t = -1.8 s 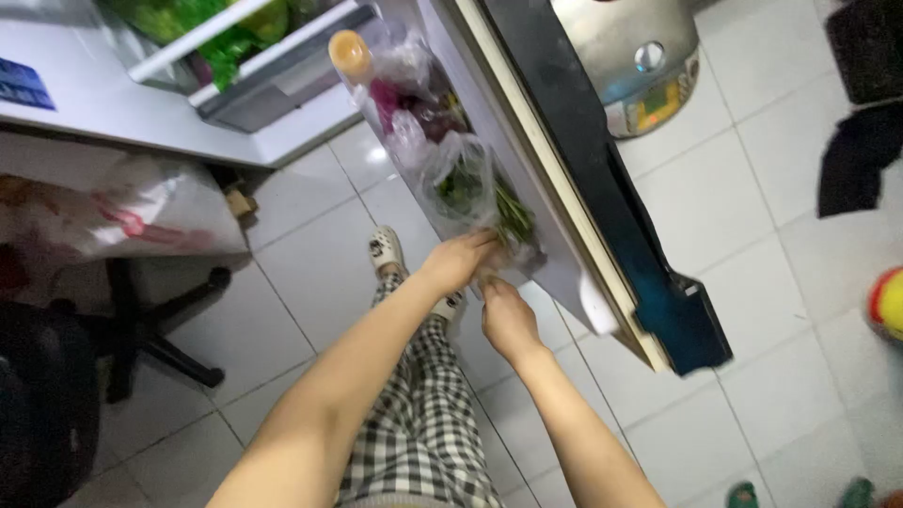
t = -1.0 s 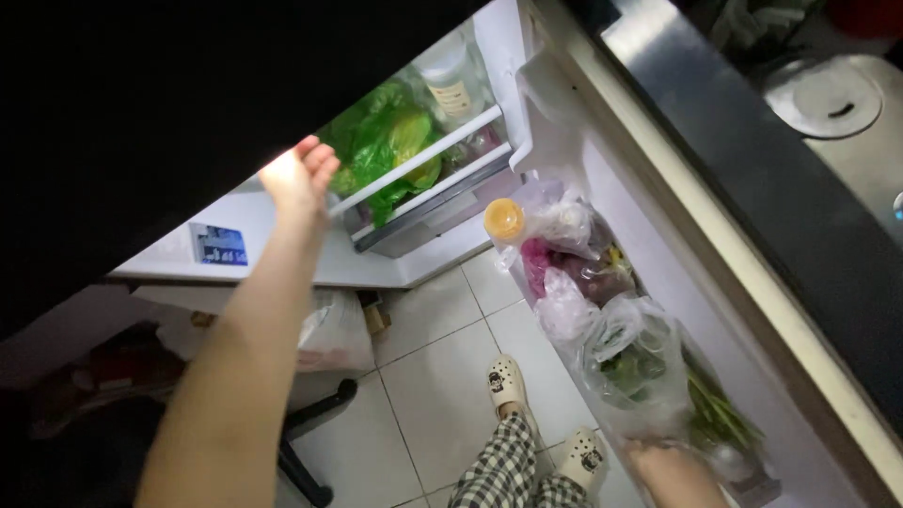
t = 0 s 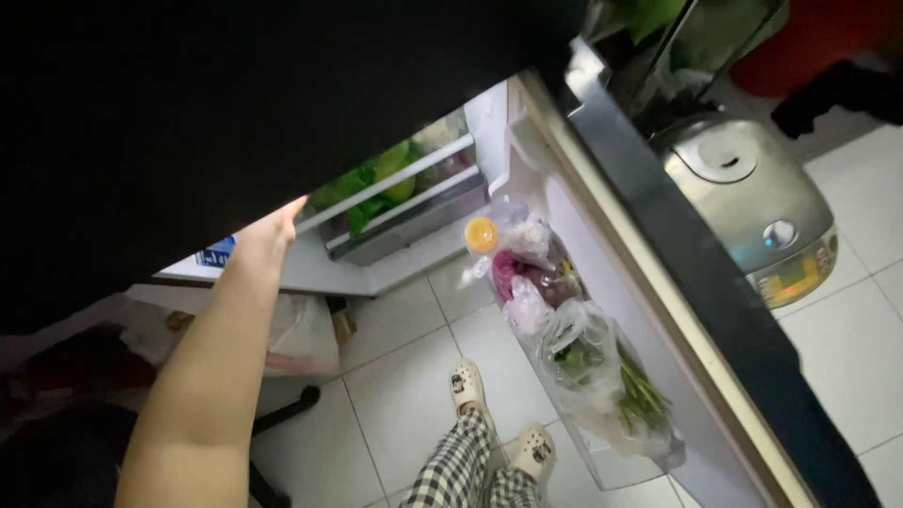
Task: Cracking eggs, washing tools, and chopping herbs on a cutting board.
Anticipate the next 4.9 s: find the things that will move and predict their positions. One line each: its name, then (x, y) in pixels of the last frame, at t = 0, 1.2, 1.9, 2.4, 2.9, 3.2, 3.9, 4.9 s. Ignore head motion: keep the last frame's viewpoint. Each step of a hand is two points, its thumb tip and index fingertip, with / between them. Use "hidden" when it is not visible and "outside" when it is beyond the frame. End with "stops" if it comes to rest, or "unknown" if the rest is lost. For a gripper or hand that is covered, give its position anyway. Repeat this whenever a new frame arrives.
small white bowl: hidden outside (685, 402) outside outside outside outside outside
clear plastic wrap: hidden outside (687, 399) outside outside outside outside outside
left hand: (308, 185)/(312, 182) outside (651, 399)/(631, 367) outside/(890, 276) outside outside outside outside

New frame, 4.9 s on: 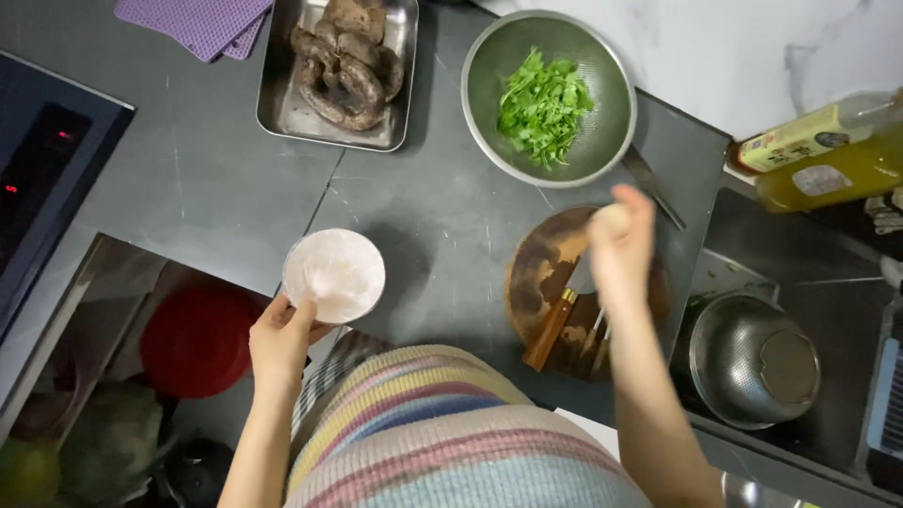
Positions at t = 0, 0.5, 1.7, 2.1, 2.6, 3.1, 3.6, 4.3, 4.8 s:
light brown egg: (610, 223) (438, 196) (367, 270) stops
small white bowl: (334, 275) (331, 282) (326, 326) (319, 312) (329, 308) (354, 290) (360, 317) (342, 367) (342, 367)
clear plastic wrap: (333, 272) (338, 275) (364, 298) (355, 292) (356, 290) (345, 303) (366, 298) (293, 302) (298, 343)
white egg: hidden hidden hidden hidden hidden (386, 283) (388, 316) (386, 328) (386, 331)
left hand: (310, 299)/(312, 287) (314, 303)/(317, 292) (336, 327)/(321, 332) (332, 311)/(320, 317) (331, 309)/(323, 315) (357, 309)/(350, 286) (357, 304)/(354, 279) (285, 303)/(273, 282) (322, 337)/(323, 317)
right hand: (594, 219)/(611, 190) (437, 208)/(445, 179) (412, 277)/(405, 282) (388, 286)/(392, 284) (368, 316)/(362, 284) (356, 384)/(335, 344) (408, 313)/(380, 293) (404, 336)/(384, 311) (395, 343)/(382, 320)

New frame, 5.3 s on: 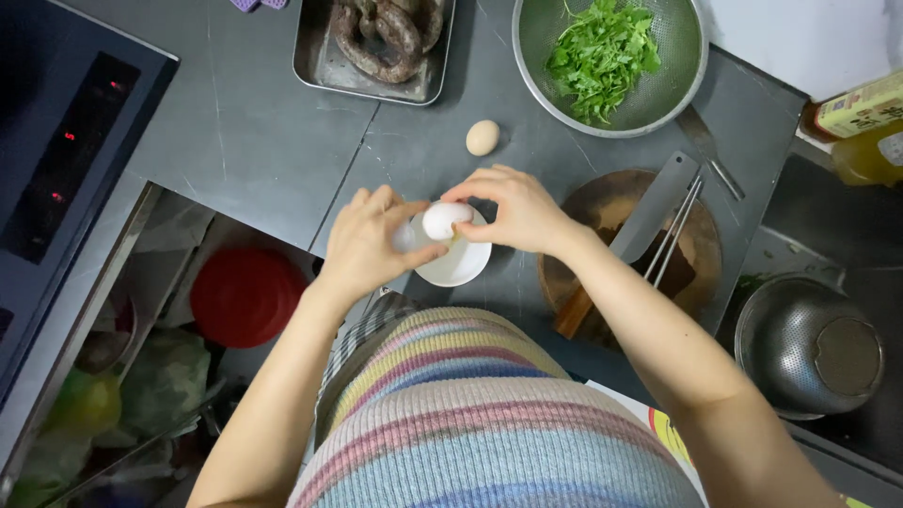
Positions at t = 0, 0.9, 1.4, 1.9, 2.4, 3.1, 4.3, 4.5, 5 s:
clear plastic wrap: (406, 236) (411, 242) hidden hidden hidden (352, 246) (399, 232) (400, 248) (348, 211)
white egg: (446, 220) (448, 228) (450, 233) (450, 222) (456, 219) (494, 178) (456, 192) (404, 222) (332, 217)
left hand: (441, 252)/(429, 208) (431, 247)/(438, 218) (423, 253)/(437, 219) (422, 246)/(440, 207) (415, 243)/(409, 176) (335, 227)/(343, 201) (353, 208)/(401, 186) (339, 205)/(401, 185) (335, 206)/(327, 180)
right hand: (462, 231)/(449, 206) (476, 238)/(454, 218) (484, 240)/(453, 221) (486, 236)/(450, 215) (491, 225)/(460, 204) (516, 191)/(509, 159) (492, 204)/(480, 177) (427, 235)/(425, 195) (562, 141)/(559, 108)

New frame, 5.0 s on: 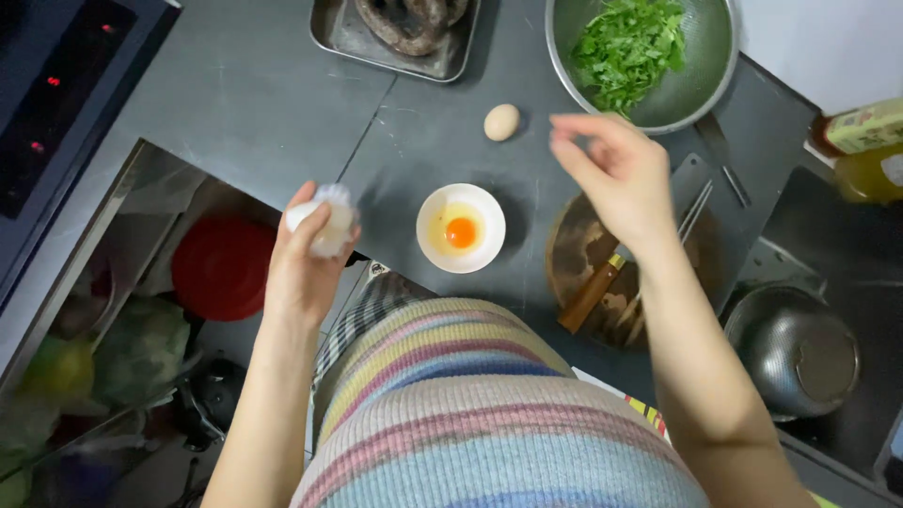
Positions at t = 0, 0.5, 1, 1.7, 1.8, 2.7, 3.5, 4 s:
clear plastic wrap: (333, 216) (336, 232) (356, 226) (376, 252) (382, 244) (421, 230) (433, 233) (436, 237)
white egg: (316, 222) (317, 238) (338, 229) (358, 256) (364, 250) (403, 237) (414, 241) (417, 245)
long metal chopsticks with wooden handles: (684, 230) (684, 230) (738, 167) (700, 211) (659, 196) (384, 147) (424, 148) (488, 159)
left hand: (321, 210)/(310, 183) (324, 225)/(315, 200) (344, 216)/(338, 194) (368, 246)/(362, 221) (372, 238)/(367, 215) (411, 225)/(410, 207) (425, 229)/(422, 213) (428, 235)/(427, 218)
right hand: (556, 152)/(554, 120) (684, 214)/(692, 214) (647, 229)/(684, 218) (735, 285)/(705, 260) (729, 280)/(696, 246) (533, 237)/(534, 223) (545, 244)/(547, 234) (600, 213)/(590, 220)

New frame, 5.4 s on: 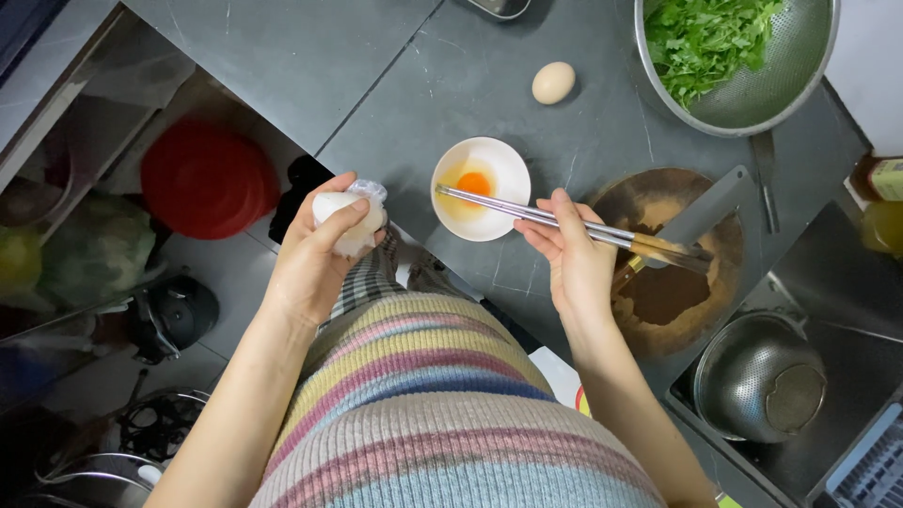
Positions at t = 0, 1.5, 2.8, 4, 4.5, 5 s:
clear plastic wrap: (367, 206) (351, 209) (335, 215) (315, 217) (302, 219) (334, 193)
white egg: (343, 216) (326, 220) (308, 227) (287, 232) (274, 234) (301, 206)
long metal chopsticks with wooden handles: (578, 227) (584, 247) (590, 261) (561, 294) (600, 270) (590, 242)
left hand: (358, 204)/(352, 179) (343, 211)/(334, 180) (325, 217)/(314, 185) (303, 219)/(291, 185) (290, 221)/(277, 187) (316, 204)/(301, 142)
right hand: (564, 197)/(545, 205) (538, 209)/(528, 212) (540, 223)/(534, 220) (497, 255)/(501, 252) (563, 235)/(554, 230) (582, 217)/(563, 214)

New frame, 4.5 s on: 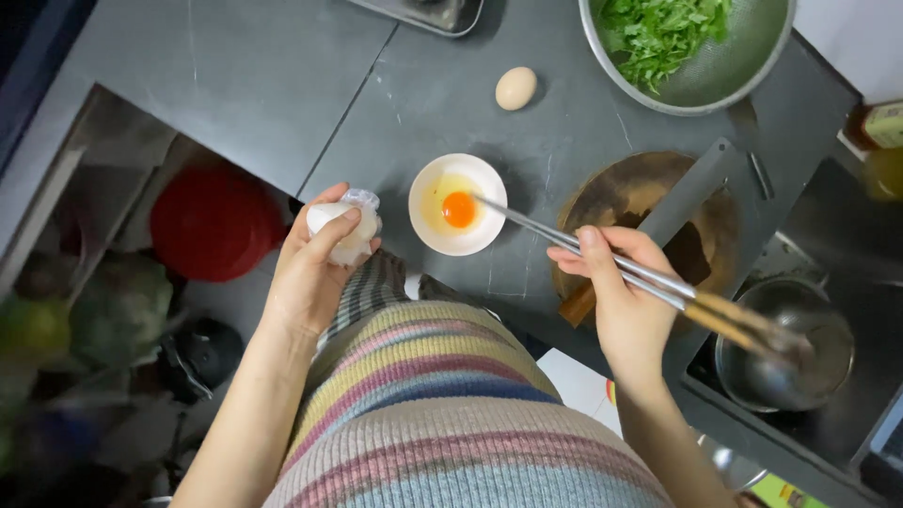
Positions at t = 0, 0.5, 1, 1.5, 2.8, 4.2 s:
light brown egg: (515, 87) (515, 87) (515, 87) (515, 87) outside (579, 113)
small white bowl: (457, 205) (457, 205) (457, 205) (457, 205) (457, 205) (458, 148)
clear plastic wrap: (360, 214) (385, 190) (491, 143) hidden hidden hidden
white egg: (336, 226) (356, 199) (460, 151) (719, 139) hidden hidden
long metal chopsticks with wooden handles: (635, 275) (638, 252) (776, 251) outside (667, 161) (685, 207)
left hand: (348, 214)/(343, 188) (366, 197)/(362, 147) (487, 162)/(470, 96) (710, 171)/(715, 119) (483, 15)/outside (413, 151)/(402, 153)
right hand: (596, 238)/(589, 234) (625, 226)/(607, 223) (780, 239)/(755, 238) outside (653, 198)/(652, 159) (549, 129)/(520, 112)

